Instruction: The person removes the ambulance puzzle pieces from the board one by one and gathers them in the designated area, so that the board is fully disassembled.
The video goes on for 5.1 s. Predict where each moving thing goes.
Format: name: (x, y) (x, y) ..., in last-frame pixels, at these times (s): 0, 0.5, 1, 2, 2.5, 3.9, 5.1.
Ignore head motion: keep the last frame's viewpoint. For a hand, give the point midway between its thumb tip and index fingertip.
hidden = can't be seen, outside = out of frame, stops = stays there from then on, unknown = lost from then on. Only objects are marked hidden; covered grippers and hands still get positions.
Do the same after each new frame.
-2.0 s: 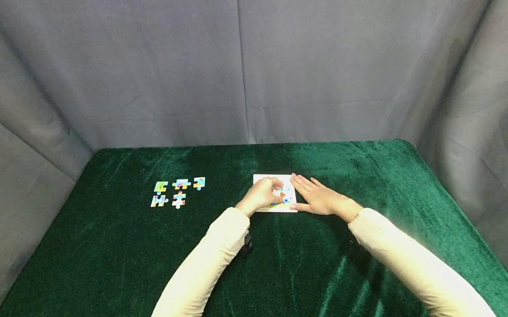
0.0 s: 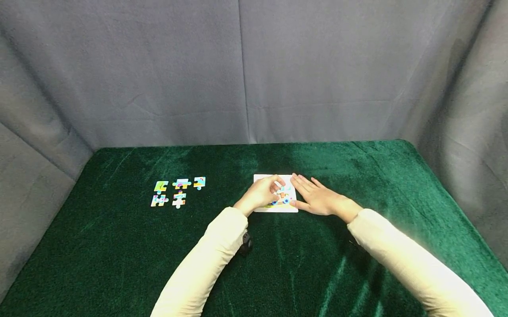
light blue and orange puzzle piece: (286, 191) (285, 191) (282, 186) (254, 184) (236, 185) (201, 195) (197, 196)
left hand: (281, 190) (281, 186) (278, 180) (252, 180) (234, 181) (201, 190) (197, 191)

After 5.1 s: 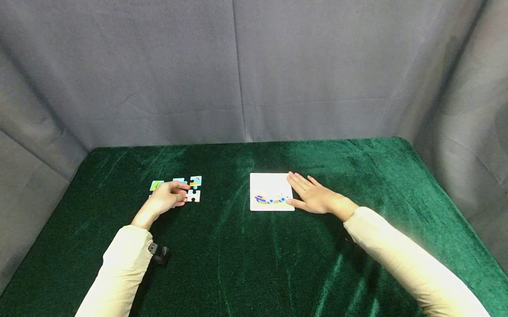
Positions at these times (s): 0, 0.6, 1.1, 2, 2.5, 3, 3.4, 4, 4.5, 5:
yellow and purple corner puzzle piece: (260, 201) (260, 201) (260, 201) (260, 201) (260, 200) (260, 200) (261, 200) (260, 199) (258, 198) (244, 193)
left hand: (193, 191) (195, 190) (220, 187) (259, 195) (262, 196) (261, 196) (260, 196) (259, 194) (258, 190) (244, 185)

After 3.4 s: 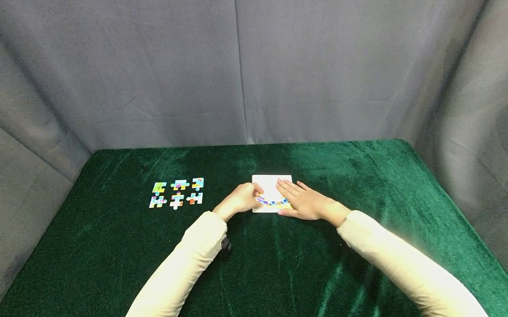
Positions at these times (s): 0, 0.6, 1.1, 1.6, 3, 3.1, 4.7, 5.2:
yellow and purple corner puzzle piece: (263, 202) (262, 201) (260, 199) (246, 194) (195, 200) (192, 201) (151, 220) (153, 220)
left hand: (262, 197) (261, 195) (260, 191) (245, 186) (199, 191) (196, 192) (157, 210) (158, 212)

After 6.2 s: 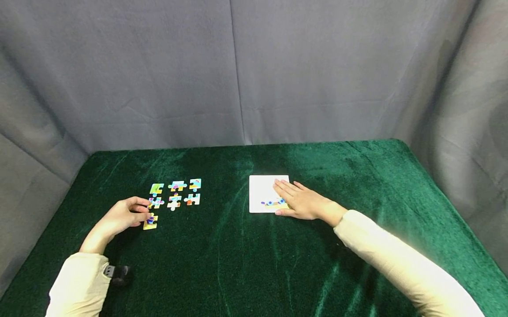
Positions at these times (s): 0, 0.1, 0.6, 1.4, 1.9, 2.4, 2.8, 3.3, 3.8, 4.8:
left hand: (159, 208) (164, 204) (207, 192) (259, 197) (267, 200) (267, 200) (267, 201) (267, 200) stops

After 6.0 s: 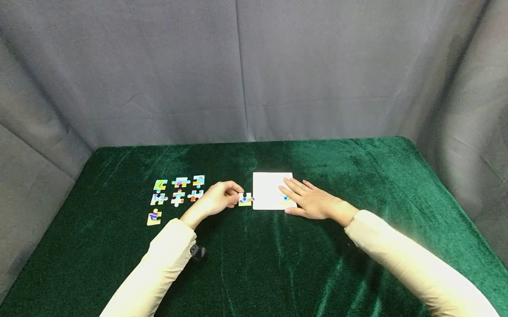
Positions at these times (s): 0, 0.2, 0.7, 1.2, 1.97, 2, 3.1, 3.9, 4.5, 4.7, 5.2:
edge puzzle piece with blue wheel and two tabs: (245, 200) (239, 201) (217, 202) (198, 203) (178, 212) (177, 212) (176, 217) stops
left hand: (243, 193) (236, 194) (217, 196) (199, 197) (180, 206) (179, 207) (176, 208) (223, 196) (263, 194) (271, 195) (279, 195)

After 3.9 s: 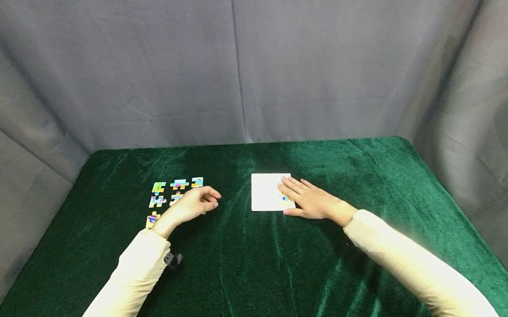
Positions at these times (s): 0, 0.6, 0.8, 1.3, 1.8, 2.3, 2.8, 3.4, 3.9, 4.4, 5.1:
corner puzzle piece with blue wheel: (286, 200) (286, 200) (286, 200) (286, 200) (285, 199) (285, 199) (286, 199) (286, 200) (276, 196) (263, 195) (244, 205)
left hand: (222, 198) (261, 196) (269, 196) (277, 196) (281, 197) (282, 196) (282, 195) (283, 192) (275, 189) (262, 187) (244, 196)

